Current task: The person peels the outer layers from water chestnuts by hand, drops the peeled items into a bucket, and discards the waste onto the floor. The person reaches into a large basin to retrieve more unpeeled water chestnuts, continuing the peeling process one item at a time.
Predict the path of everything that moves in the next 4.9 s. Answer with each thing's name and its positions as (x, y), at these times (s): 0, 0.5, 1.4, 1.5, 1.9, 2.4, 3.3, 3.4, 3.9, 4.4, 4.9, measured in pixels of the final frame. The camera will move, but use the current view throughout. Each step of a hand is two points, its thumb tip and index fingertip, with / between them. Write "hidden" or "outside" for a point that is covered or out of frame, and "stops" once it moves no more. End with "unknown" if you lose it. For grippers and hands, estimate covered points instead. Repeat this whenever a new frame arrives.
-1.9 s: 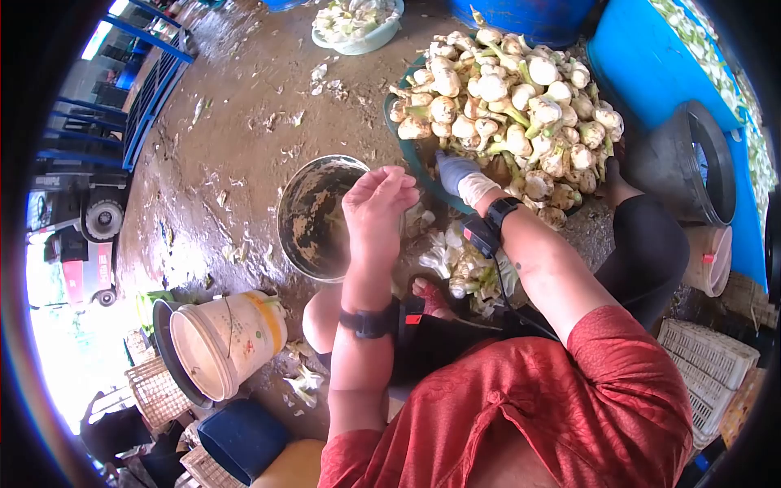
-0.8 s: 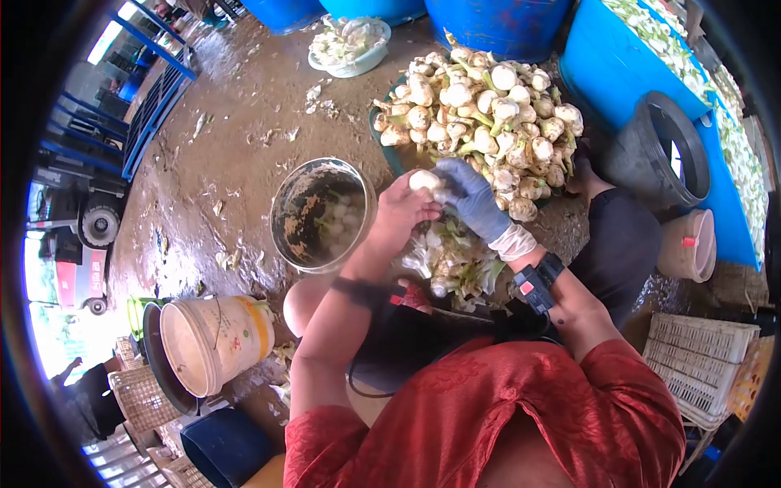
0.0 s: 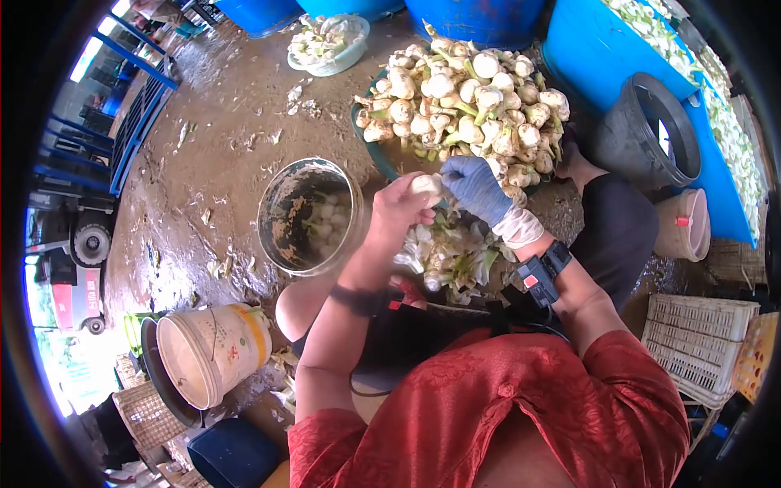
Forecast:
white garlic bulb with green stem: (426, 188) (430, 191) (432, 218) (432, 220) (369, 217) hidden hidden hidden hidden hidden hidden
left hand: (427, 194)/(426, 177) (415, 186)/(433, 167) (437, 206)/(442, 207) (434, 205)/(442, 207) (368, 206)/(372, 189) (381, 174)/(374, 165) (389, 178)/(392, 177) (388, 178)/(391, 177) (409, 177)/(411, 172) (425, 193)/(402, 163) (408, 178)/(406, 162)
right hand: (445, 178)/(446, 178) (467, 181)/(460, 175) (449, 218)/(438, 206) (447, 218)/(435, 205) (470, 203)/(463, 184) (453, 183)/(448, 175) (457, 186)/(455, 185) (462, 188)/(457, 186) (439, 142)/(431, 148) (418, 154)/(417, 175) (433, 168)/(430, 173)

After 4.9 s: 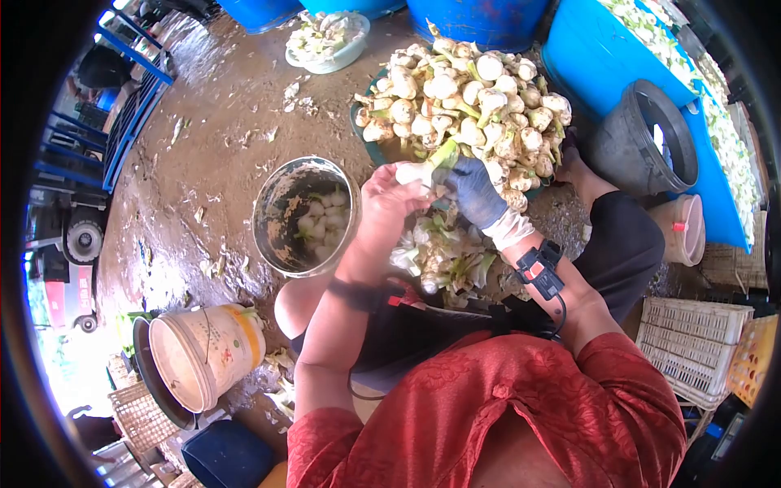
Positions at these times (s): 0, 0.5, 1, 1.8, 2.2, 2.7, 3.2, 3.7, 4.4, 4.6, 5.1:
white garlic bulb with green stem: (415, 174) (416, 185) (419, 199) (410, 202) (392, 191) (424, 193) hidden hidden hidden hidden hidden
left hand: (413, 181)/(411, 163) (412, 174)/(428, 176) (419, 181)/(428, 172) (401, 172)/(420, 181) (372, 164)/(389, 173) (417, 173)/(427, 173) (437, 185)/(442, 188) (381, 172)/(387, 173) (401, 169)/(406, 170) (406, 169)/(410, 171) (396, 166)/(400, 168)
right hand: (438, 171)/(434, 176) (437, 180)/(432, 171) (446, 170)/(449, 160) (433, 208)/(430, 193) (450, 220)/(450, 213) (437, 217)/(428, 189) (606, 66)/(597, 55) (494, 191)/(489, 165) (492, 181)/(497, 159) (505, 206)/(520, 179) (442, 185)/(448, 170)

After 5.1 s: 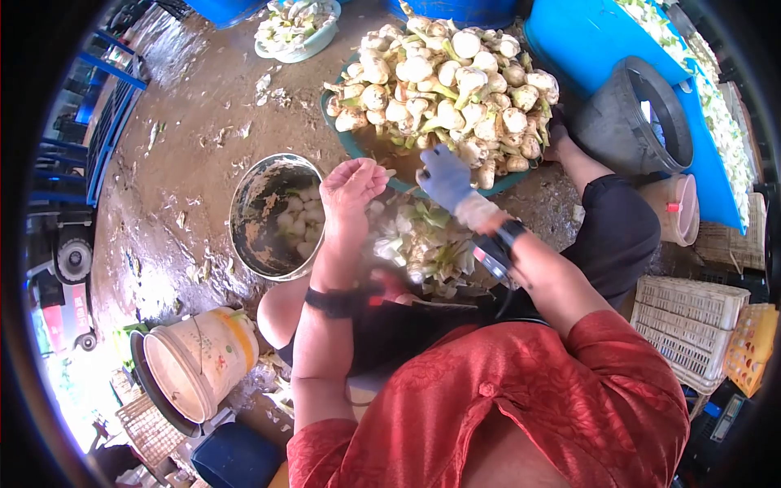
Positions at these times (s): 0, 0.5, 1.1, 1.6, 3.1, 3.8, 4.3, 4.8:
white garlic bulb with green stem: hidden (399, 162) (388, 155) (385, 178) (398, 177) (394, 181) (420, 223) (422, 201)
left hand: (366, 162)/(371, 162) (350, 162)/(358, 163) (355, 157)/(366, 168) (384, 171)/(379, 159) (388, 168)/(408, 171) (412, 187)/(396, 168) (425, 244)/(425, 209) (421, 218)/(409, 175)
right hand: (421, 174)/(426, 157) (405, 168)/(416, 146) (409, 167)/(407, 151) (430, 152)/(432, 157) (419, 185)/(414, 174) (422, 172)/(422, 160) (425, 188)/(428, 179) (438, 180)/(433, 171)

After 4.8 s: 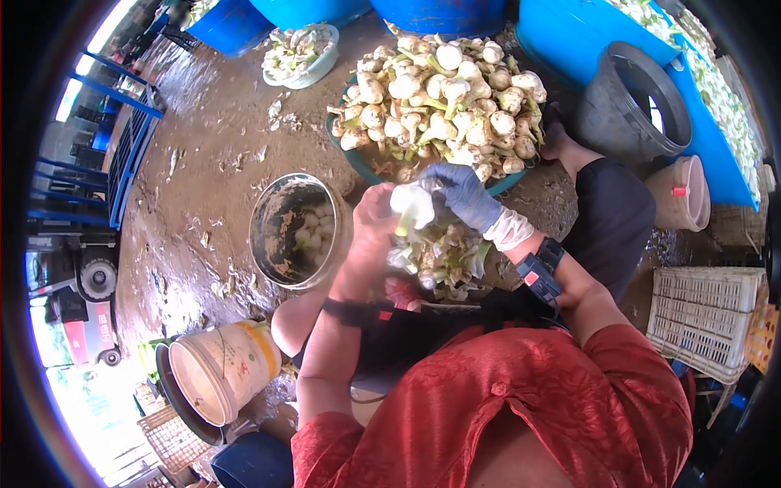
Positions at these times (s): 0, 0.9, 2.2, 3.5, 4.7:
white garlic bulb with green stem: (411, 205) (375, 216) hidden hidden hidden
white garlic bulb with long green stem: hidden hidden hidden (404, 191) (392, 206)
left hand: (409, 219)/(398, 182) (347, 192)/(360, 197) (329, 174)/(345, 174) (427, 206)/(393, 181) (356, 195)/(384, 192)
right hand: (425, 185)/(420, 177) (406, 213)/(394, 193) (503, 105)/(496, 107) (416, 172)/(415, 188) (407, 199)/(400, 185)

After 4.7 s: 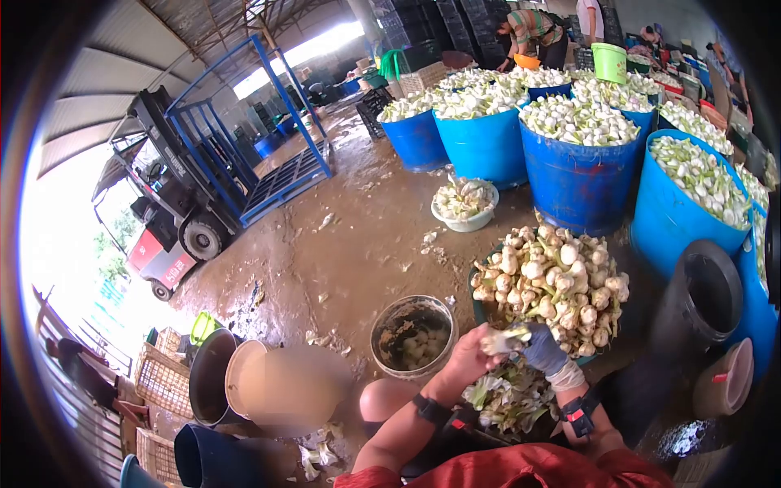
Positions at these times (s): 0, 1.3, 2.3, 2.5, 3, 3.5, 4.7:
white garlic bulb with long green stem: (498, 343) (494, 369) (468, 370) (455, 371) (402, 328) hidden hidden
white garlic bulb: hidden hidden hidden hidden hidden (497, 332) (477, 359)
left hand: (482, 328)/(497, 334) (493, 376)/(499, 354) (465, 365)/(475, 363) (447, 358)/(457, 359) (422, 345)/(442, 344) (456, 351)/(464, 354) (475, 361)/(472, 354)
right hand: (508, 342)/(507, 333) (513, 352)/(518, 340) (491, 360)/(489, 361) (497, 373)/(499, 371) (506, 343)/(509, 334) (496, 334)/(496, 323) (491, 356)/(497, 356)

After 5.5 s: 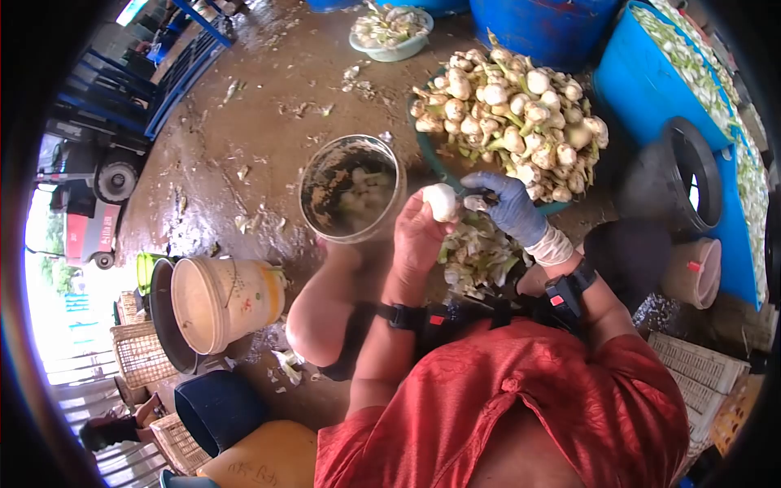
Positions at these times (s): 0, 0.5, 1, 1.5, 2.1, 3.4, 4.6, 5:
white garlic bulb: (441, 201) (448, 215) (450, 222) (457, 224) (463, 227) (439, 217) (449, 222) (456, 225)
left hand: (426, 204)/(435, 188) (456, 221)/(455, 203) (435, 205)/(456, 217) (456, 227)/(465, 218) (460, 234)/(467, 213) (413, 204)/(435, 206) (437, 206)/(450, 215) (450, 211)/(455, 217)
right hand: (467, 203)/(466, 184) (464, 211)/(466, 205) (467, 218)/(465, 207) (472, 206)/(473, 202) (474, 212)/(473, 209) (480, 231)/(479, 218) (470, 235)/(469, 232) (475, 218)/(471, 212)

